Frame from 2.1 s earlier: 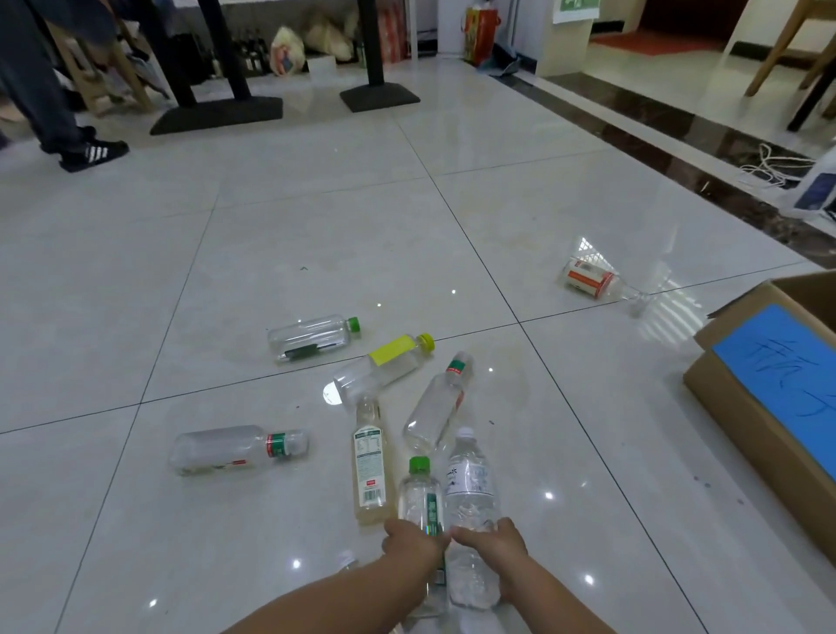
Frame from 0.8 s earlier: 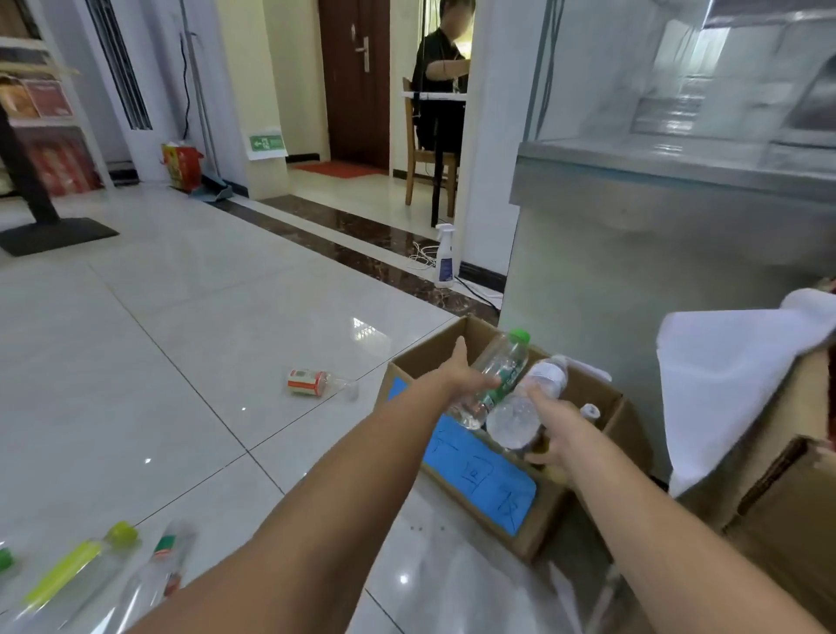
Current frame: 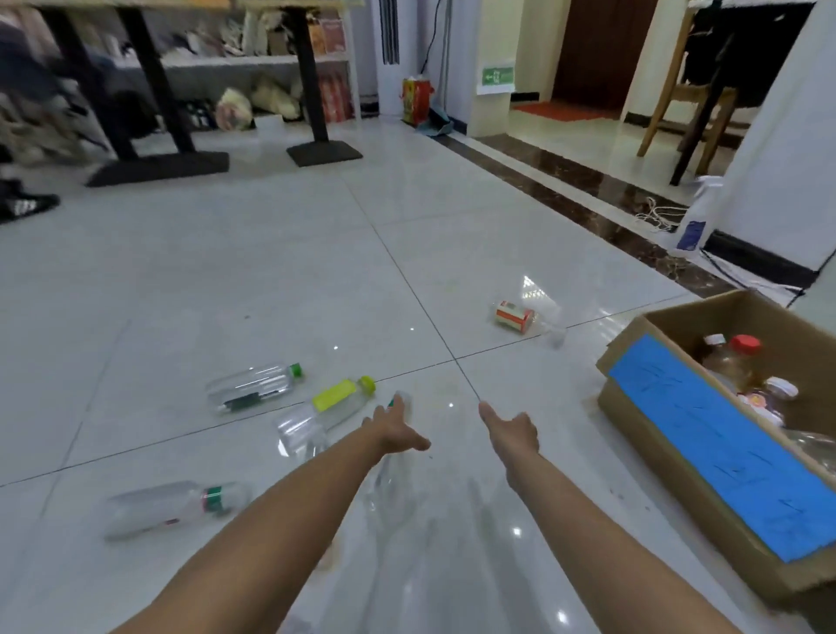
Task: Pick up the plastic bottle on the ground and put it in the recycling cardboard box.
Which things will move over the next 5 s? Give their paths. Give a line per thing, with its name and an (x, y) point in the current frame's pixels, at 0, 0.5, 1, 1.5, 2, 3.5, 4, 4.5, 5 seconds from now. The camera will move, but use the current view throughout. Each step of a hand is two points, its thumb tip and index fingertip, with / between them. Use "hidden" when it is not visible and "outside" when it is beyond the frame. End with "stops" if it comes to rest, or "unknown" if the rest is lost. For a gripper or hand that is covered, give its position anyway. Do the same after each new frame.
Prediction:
amber-tinted bottle with white label: (310, 509) (310, 509) (323, 480) (357, 455) (535, 387) hidden hidden hidden (771, 363)
clear bottle with green and red neck band: (389, 457) (389, 457) (378, 439) (396, 442) (589, 392) hidden hidden hidden (797, 383)
clear bottle with green cap and dark green label: (253, 387) (253, 387) (253, 387) (253, 387) (253, 387) (253, 387) (272, 386) (345, 420) (517, 371)
clear bottle with yellow cap and plain yellow label: (325, 410) (325, 410) (325, 410) (325, 410) (325, 410) (325, 410) (321, 412) (355, 414) (559, 375)
left hand: (428, 442)/(391, 392) (323, 472)/(284, 467) (335, 493)/(304, 476) (369, 454)/(345, 450) (547, 395)/(516, 378) (315, 390)/(287, 360) (268, 390)/(265, 368) (354, 409)/(334, 410) (534, 361)/(514, 365)
right hand: (481, 401)/(515, 416) (374, 428)/(400, 447) (347, 449)/(375, 467) (372, 464)/(386, 471) (554, 400)/(569, 412) (388, 382)/(397, 415) (316, 402)/(323, 417) (322, 396)/(338, 425) (535, 359)/(555, 378)

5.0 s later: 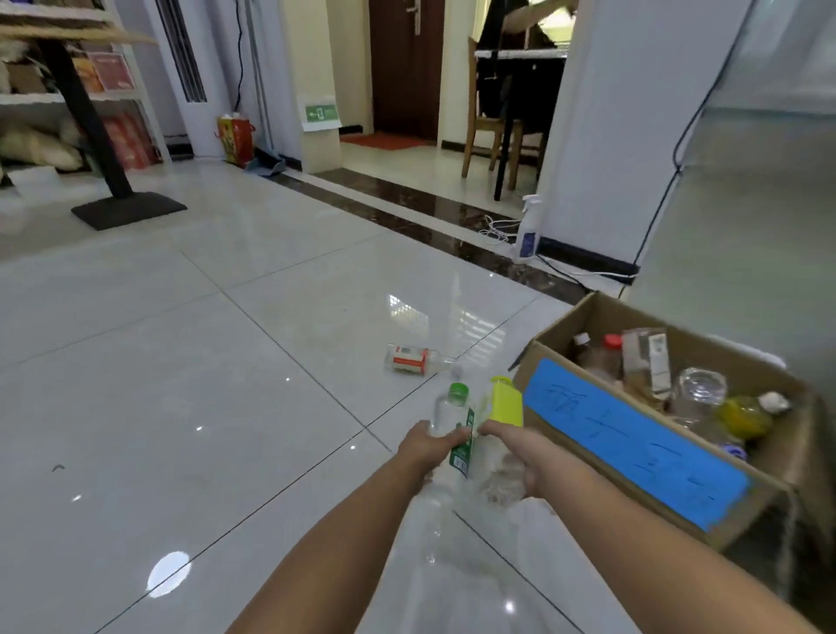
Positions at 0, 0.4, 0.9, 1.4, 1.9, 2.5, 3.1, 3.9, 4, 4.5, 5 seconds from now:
clear bottle with green cap and dark green label: (452, 438) (676, 348) hidden hidden hidden hidden hidden hidden hidden hidden hidden
clear bottle with yellow cap and plain yellow label: (502, 438) (711, 370) (738, 427) stops
clear bottle with green and red neck band: outside outside outside outside outside outside outside outside outside (456, 566) (626, 318)
clear bottle with blue and yellow label: hidden hidden hidden hidden hidden hidden hidden outside outside (547, 613) (699, 382)
left hand: (469, 426)/(446, 431) (694, 325)/(624, 324) (521, 380)/(472, 367) (208, 543)/(151, 536) outside outside outside outside outside outside/(431, 582) (622, 354)/(555, 338)
right hand: (473, 428)/(495, 438) (712, 318)/(713, 355) (647, 382)/(692, 389) (305, 497)/(359, 473) outside outside outside outside outside (522, 589)/(532, 604) (711, 320)/(755, 371)

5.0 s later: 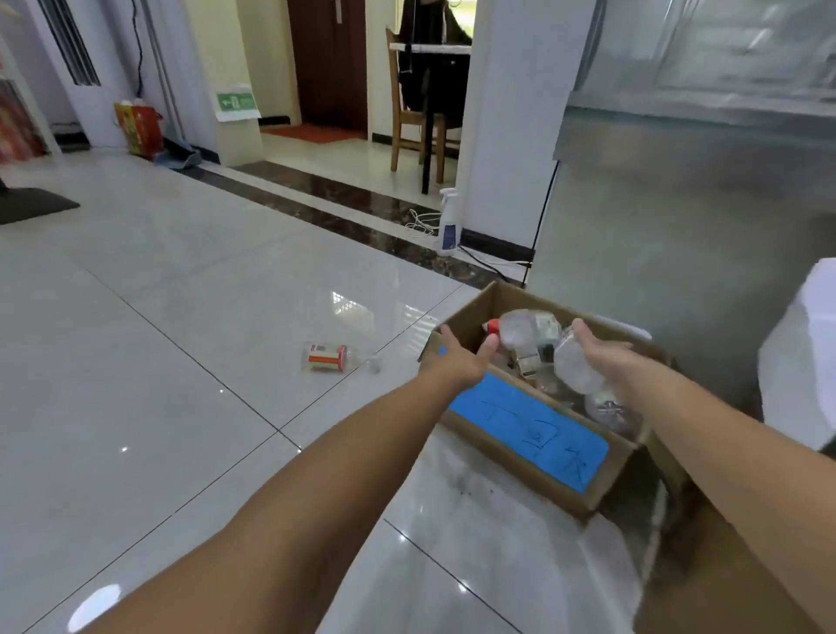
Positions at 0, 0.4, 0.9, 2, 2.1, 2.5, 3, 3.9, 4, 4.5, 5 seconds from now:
clear bottle with blue and yellow label: (579, 358) (595, 349) stops
tea bottle with printed yellow-green label: hidden hidden outside (399, 460) (398, 431) (354, 375) (372, 364) (430, 265) (478, 264) (551, 328) (537, 316)
clear bottle with red and white label: (332, 357) (332, 357) (332, 357) (332, 357) (332, 357) (332, 357) (336, 359) (416, 282) (451, 283) (523, 334) (514, 335)
left hand: (495, 338)/(441, 327) (440, 532)/(398, 493) (426, 617)/(390, 556) (341, 423)/(327, 389) (347, 394)/(332, 365) (322, 373)/(323, 331) (318, 364)/(324, 339) (425, 272)/(419, 296) (458, 269)/(450, 290) (532, 350)/(503, 317) (515, 325)/(498, 314)
right hand: (562, 302)/(610, 345) (515, 543)/(567, 503) outside (389, 485)/(431, 468) (384, 464)/(424, 452) (341, 399)/(379, 398) (358, 390)/(389, 397) (426, 277)/(444, 288) (474, 270)/(491, 280) (536, 339)/(591, 327) (529, 308)/(573, 322)

